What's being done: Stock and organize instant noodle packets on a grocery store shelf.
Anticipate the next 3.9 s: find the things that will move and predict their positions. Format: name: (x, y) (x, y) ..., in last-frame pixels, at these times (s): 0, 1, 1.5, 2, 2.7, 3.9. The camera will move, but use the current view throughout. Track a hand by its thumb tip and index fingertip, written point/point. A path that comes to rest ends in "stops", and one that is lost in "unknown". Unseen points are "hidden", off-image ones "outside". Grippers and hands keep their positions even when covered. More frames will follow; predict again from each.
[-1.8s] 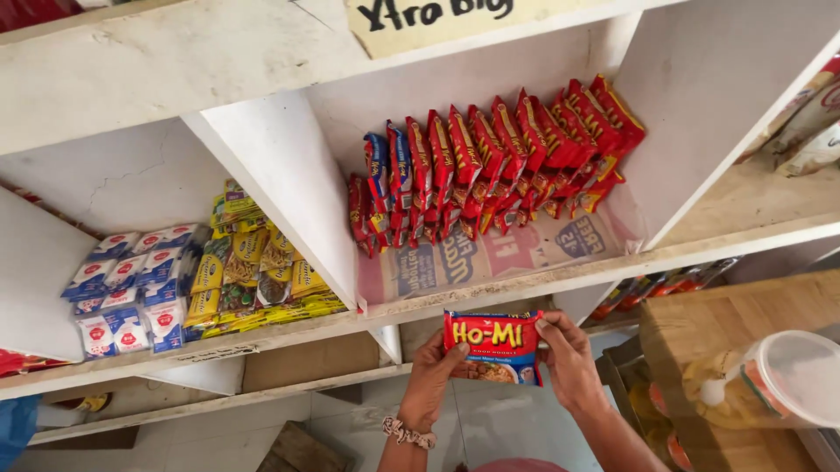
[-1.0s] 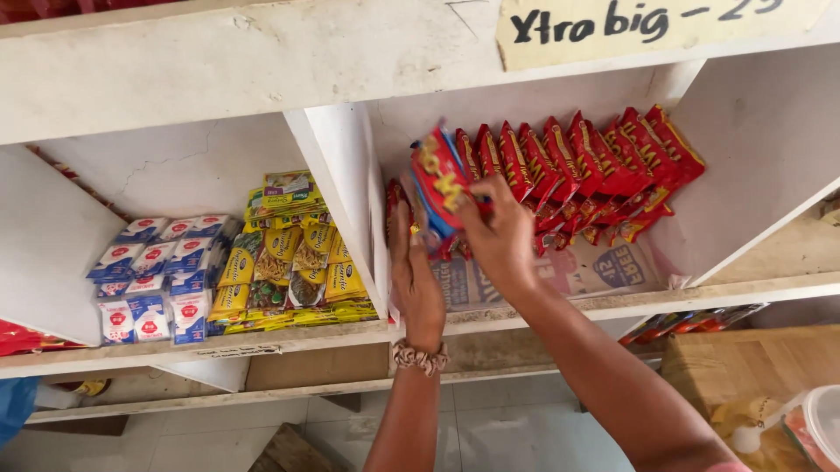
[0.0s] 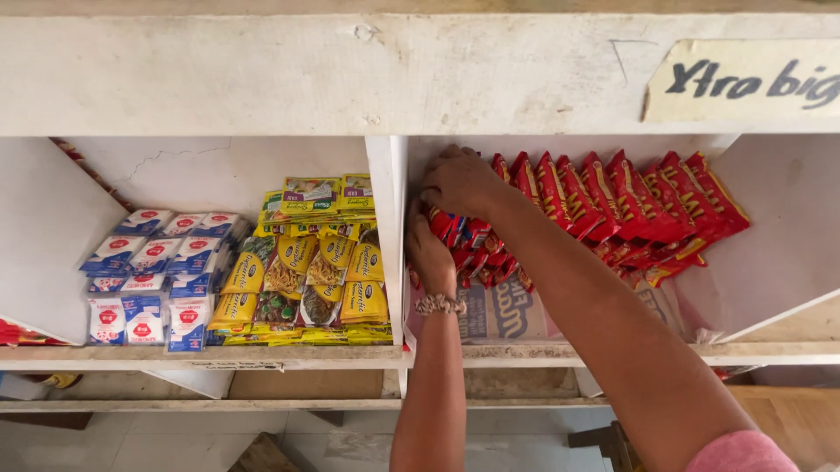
red and blue Ho-Mi noodle packet: (438, 220) (443, 191) (436, 201) (429, 205) stops
red and blue Ho-Mi noodle packet: hidden hidden hidden hidden outside (527, 427)
left hand: (419, 216)/(422, 197) (445, 210)/(447, 185) (423, 207)/(430, 183) (439, 428)/(441, 408) outside outside/(524, 436)
right hand: (428, 195)/(426, 196) (571, 458)/(557, 458) unknown

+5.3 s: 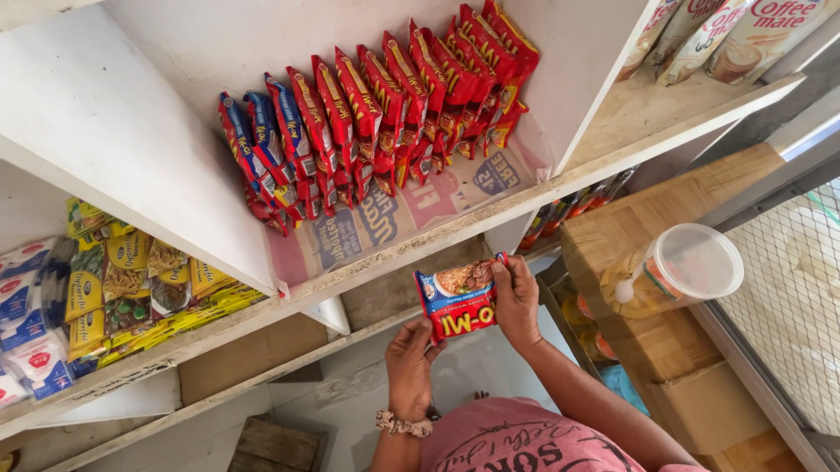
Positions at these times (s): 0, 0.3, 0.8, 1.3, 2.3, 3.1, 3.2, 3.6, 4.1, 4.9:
red and blue Ho-Mi noodle packet: (461, 299) (439, 303) (426, 334) (429, 283) (440, 311) (406, 294) (403, 291) (399, 288) (393, 291) (239, 110)
left hand: (426, 324)/(430, 321) (393, 314)/(398, 312) (409, 293)/(407, 288) (356, 324)/(363, 306) (431, 310)/(419, 314) (397, 296)/(386, 293) (396, 296)/(384, 299) (397, 295)/(383, 279) (375, 262)/(372, 243) (213, 53)/(214, 44)
right hand: (497, 265)/(494, 269) (483, 286)/(487, 281) (442, 329)/(440, 269) (442, 287)/(444, 263) (427, 265)/(430, 261) (465, 297)/(464, 295) (463, 283)/(462, 282) (414, 262)/(417, 257) (416, 285)/(398, 267) (258, 157)/(280, 142)

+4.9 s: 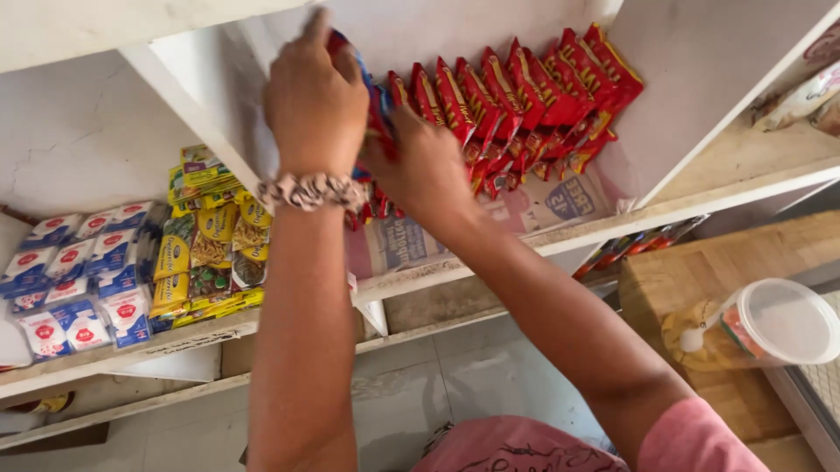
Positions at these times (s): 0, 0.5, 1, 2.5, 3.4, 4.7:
red and blue Ho-Mi noodle packet: (364, 94) (315, 67) (308, 75) (309, 134) stops
left hand: (348, 39)/(348, 32) (329, 78)/(323, 85) (322, 98)/(315, 99) (482, 162)/(480, 113) (511, 146)/(535, 110) outside
right hand: (366, 141)/(386, 130) (320, 140)/(329, 125) (361, 171)/(351, 143) (555, 344)/(550, 332) (557, 351)/(551, 343) (507, 379)/(499, 375)

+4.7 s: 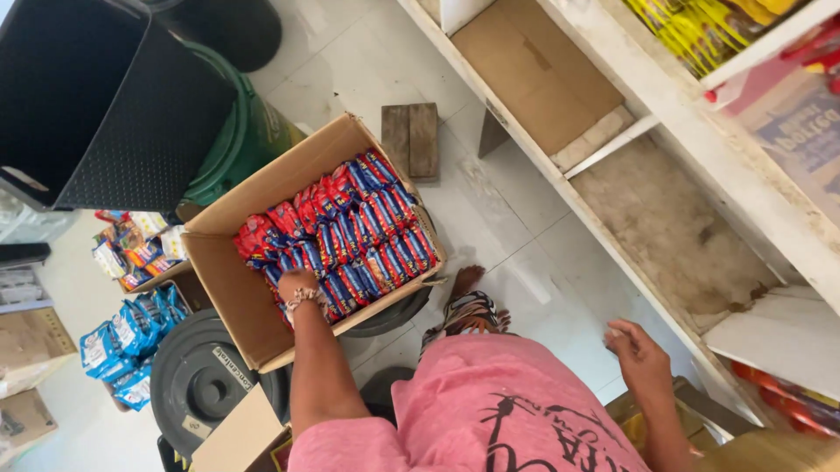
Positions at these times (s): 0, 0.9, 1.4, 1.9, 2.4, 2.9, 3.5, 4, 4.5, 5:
red and blue Ho-Mi noodle packet: hidden (340, 188) (339, 190) (335, 197) (455, 207) (578, 306) (661, 351) (660, 354) (678, 365) (835, 426)
left hand: (293, 265)/(299, 278) (354, 196)/(345, 194) (353, 194)/(331, 189) (335, 202)/(328, 202) (419, 187)/(432, 173) (549, 258)/(570, 269) (662, 305)/(667, 302) (655, 301)/(650, 302) (709, 321)/(710, 317) (772, 313)/(783, 316)
right hand: (618, 335)/(614, 325) (575, 337)/(574, 330) (567, 355)/(566, 344) (563, 351)/(562, 343) (521, 241)/(532, 207) (634, 346)/(656, 315) (708, 392)/(693, 363) (706, 390)/(702, 382) (715, 402)/(758, 393) outside

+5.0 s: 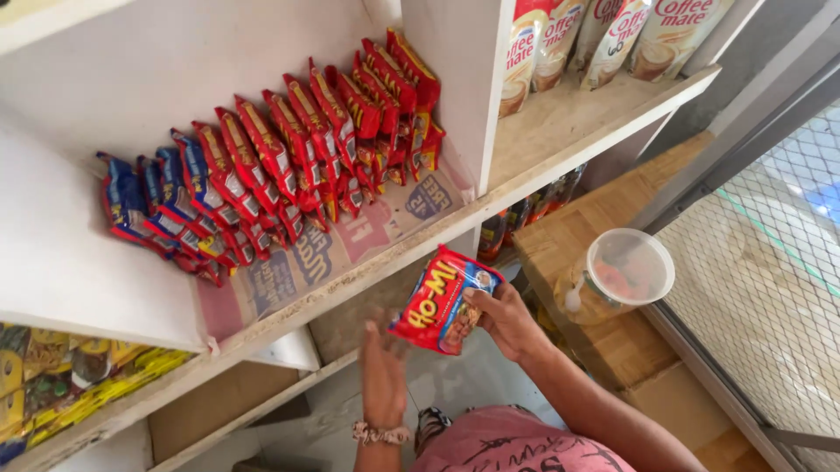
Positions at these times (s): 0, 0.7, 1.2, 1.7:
red and blue Ho-Mi noodle packet: (446, 302) (435, 293) (427, 295) (415, 273)
left hand: (369, 326)/(380, 310) (397, 289)/(413, 287) (385, 277)/(404, 280) (392, 271)/(392, 264)
right hand: (463, 297)/(457, 286) (471, 258)/(464, 262) (480, 267)/(476, 265) (473, 265)/(469, 258)

